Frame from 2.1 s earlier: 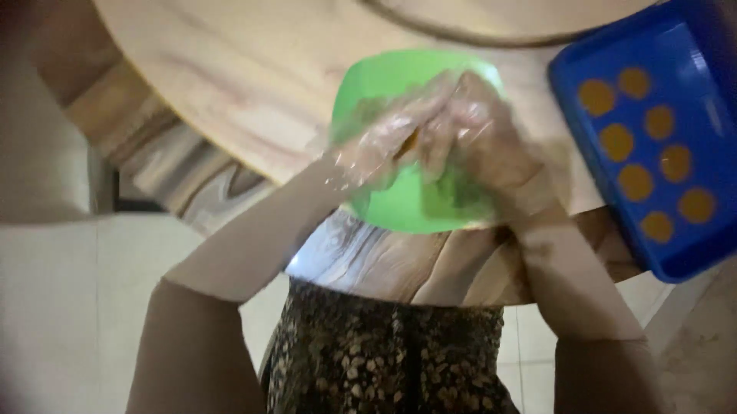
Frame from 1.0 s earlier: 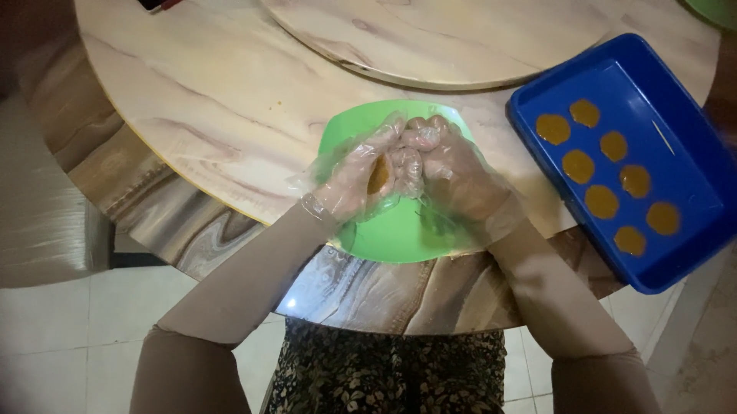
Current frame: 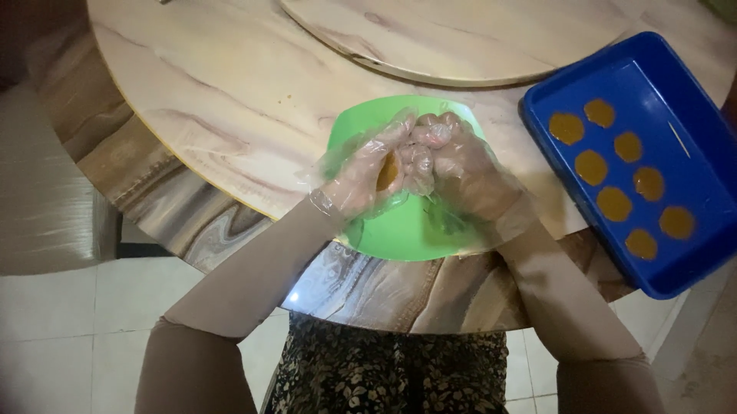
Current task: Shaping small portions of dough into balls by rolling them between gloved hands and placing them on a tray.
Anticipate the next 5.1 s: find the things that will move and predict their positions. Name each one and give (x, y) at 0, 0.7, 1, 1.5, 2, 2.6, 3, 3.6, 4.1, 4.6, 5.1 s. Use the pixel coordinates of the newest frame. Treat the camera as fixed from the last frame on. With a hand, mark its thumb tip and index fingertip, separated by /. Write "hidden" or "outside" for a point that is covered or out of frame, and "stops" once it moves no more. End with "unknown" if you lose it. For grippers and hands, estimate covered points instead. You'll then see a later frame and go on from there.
orange dough piece: (387, 173) (388, 169) (387, 169) (389, 160) (391, 171) (390, 168) (388, 167) (373, 151) (383, 164) (389, 167) (413, 110)
left hand: (416, 117)/(441, 132) (419, 117)/(437, 130) (413, 117)/(435, 134) (425, 109)/(439, 129) (433, 111)/(452, 129) (421, 115)/(439, 128) (417, 112)/(435, 130) (333, 83)/(420, 77) (356, 82)/(412, 104) (361, 88)/(421, 107) (345, 87)/(415, 91)
right hand: (414, 152)/(424, 160) (421, 148)/(422, 151) (416, 150)/(425, 144) (415, 138)/(434, 151) (407, 152)/(417, 180) (423, 149)/(429, 167) (425, 131)/(426, 147) (460, 92)/(452, 79) (387, 159)/(375, 133) (382, 164)/(391, 158) (421, 122)/(423, 121)

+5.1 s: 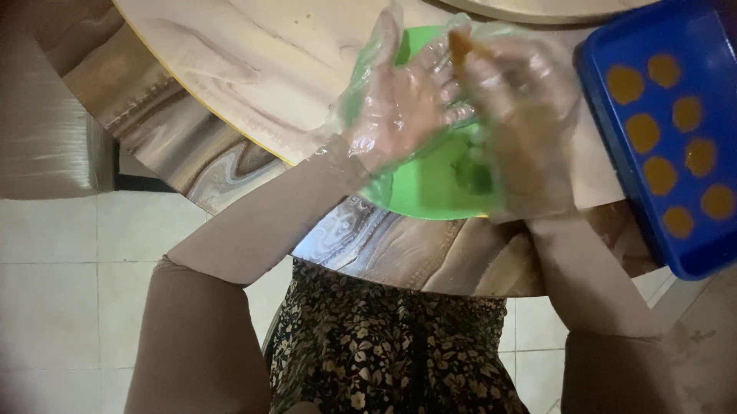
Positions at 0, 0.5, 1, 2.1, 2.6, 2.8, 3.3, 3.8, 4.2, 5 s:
orange dough piece: (462, 48) (407, 91) (412, 94) (403, 85) (400, 91) (403, 89) (396, 83) (401, 85) (407, 93) (418, 109)
left hand: (380, 14)/(465, 25) outside/(462, 2) outside/(468, 2) (356, 1)/(422, 29) (351, 5)/(444, 14) (353, 3)/(448, 17) (350, 0)/(435, 14) (361, 3)/(431, 35) (371, 57)/(434, 16) (400, 16)/(464, 55)
right hand: (469, 65)/(474, 64) (392, 108)/(409, 66) (468, 77)/(443, 66) (413, 119)/(384, 78) (429, 97)/(408, 69) (434, 92)/(411, 55) (430, 126)/(402, 86) (437, 74)/(416, 50) (462, 75)/(427, 54) (446, 82)/(414, 89)

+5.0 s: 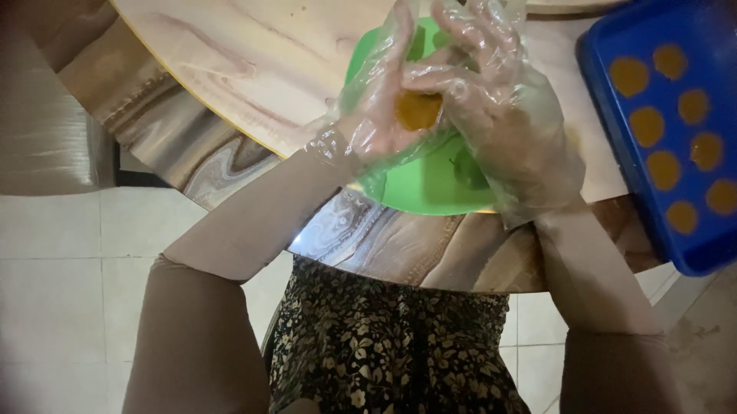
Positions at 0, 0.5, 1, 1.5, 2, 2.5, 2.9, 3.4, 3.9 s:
orange dough piece: (418, 106) (411, 112) (395, 78) (396, 79) (398, 79) (389, 71) (391, 72) (389, 70) (390, 77)
left hand: (399, 9)/(466, 49) outside/(441, 24) outside/(431, 19) outside/(417, 58) outside/(413, 33) outside outside outside outside
right hand: (446, 79)/(414, 86) (442, 113)/(404, 88) (438, 129)/(401, 102) (422, 117)/(398, 78) (426, 106)/(385, 85) (464, 76)/(434, 45) (460, 75)/(412, 67) (439, 84)/(435, 124) (471, 83)/(439, 39)

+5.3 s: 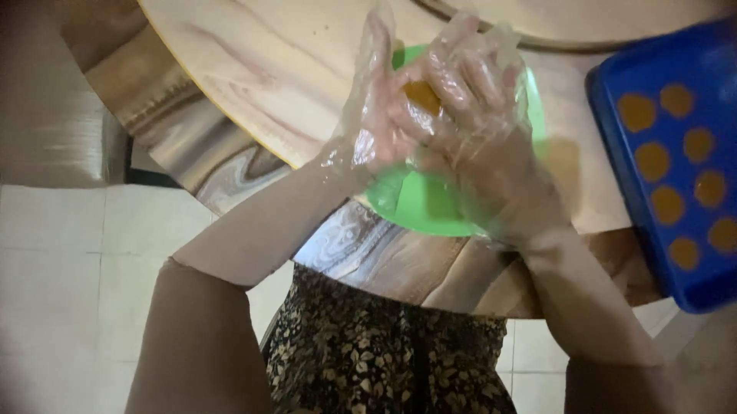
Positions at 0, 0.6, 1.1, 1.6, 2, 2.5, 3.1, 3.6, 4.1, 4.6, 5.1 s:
orange dough piece: (421, 100) (414, 96) (411, 96) (412, 96) (413, 105) (417, 93) (414, 96) (429, 101) (418, 102) (408, 91) (405, 90)
left hand: (376, 2)/(472, 43) (363, 3)/(469, 16) (372, 16)/(456, 19) (365, 3)/(472, 4) (395, 46)/(462, 24) outside/(486, 2) (372, 0)/outside (409, 55)/(474, 20) (381, 8)/(488, 24) (372, 67)/(426, 6) (391, 54)/(394, 40)
right hand: (413, 131)/(391, 103) (401, 126)/(407, 79) (429, 128)/(435, 59) (415, 153)/(419, 62) (408, 169)/(403, 73) (405, 166)/(390, 107) (409, 158)/(410, 90) (416, 152)/(439, 47) (480, 93)/(453, 79) (497, 106)/(488, 83) (494, 88)/(466, 92)

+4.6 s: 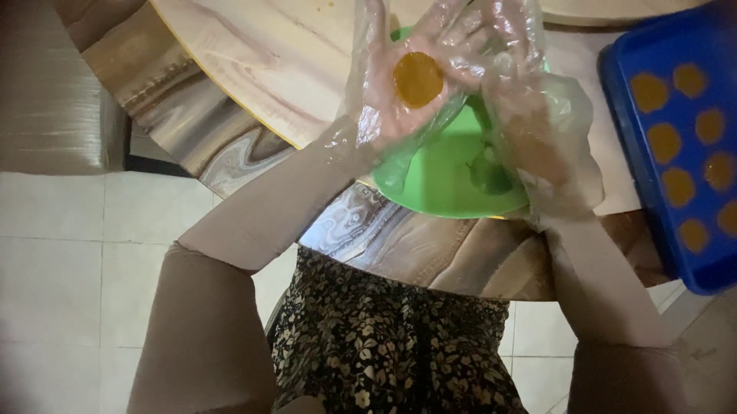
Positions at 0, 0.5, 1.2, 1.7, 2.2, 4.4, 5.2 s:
orange dough piece: (418, 79) (415, 79) (418, 85) (422, 85) (424, 105) (468, 116) (461, 128)
left hand: (381, 54)/outside (400, 41)/(406, 26) (430, 65)/(411, 4) (393, 11)/(434, 57) (417, 82)/(441, 39) (460, 13)/(525, 83) (470, 36)/(506, 109)
right hand: (508, 96)/(500, 72) (509, 76)/(479, 81) (494, 73)/(432, 79) (435, 147)/(409, 103) (434, 108)/(430, 63) (466, 109)/(465, 68) (460, 102)/(453, 76)

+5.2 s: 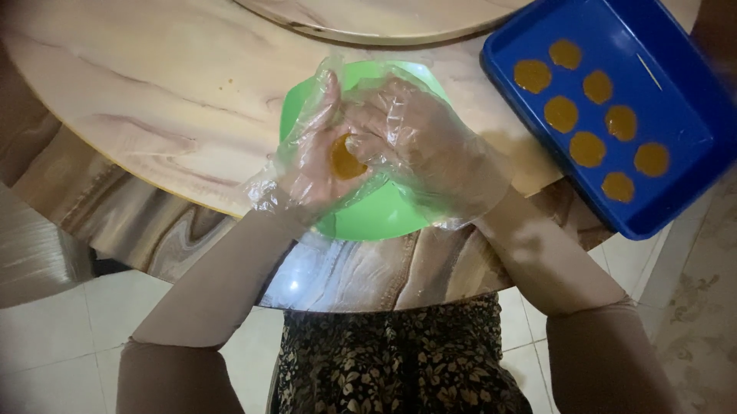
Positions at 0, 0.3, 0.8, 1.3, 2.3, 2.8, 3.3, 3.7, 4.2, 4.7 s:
left hand: (328, 81)/(379, 132) (384, 160)/(356, 86) (339, 113)/(377, 119) (330, 87)/(375, 141) (329, 84)/(368, 147) (347, 101)/(364, 146) (387, 165)/(339, 84) (330, 92)/(372, 137) (337, 87)/(380, 136) (339, 101)/(368, 136)
right hand: (350, 133)/(335, 113) (358, 132)/(344, 111) (335, 151)/(342, 120) (341, 150)/(347, 121) (345, 152)/(339, 115) (341, 158)/(344, 118) (387, 133)/(388, 106) (342, 153)/(344, 124) (338, 143)/(351, 125) (345, 134)/(353, 121)

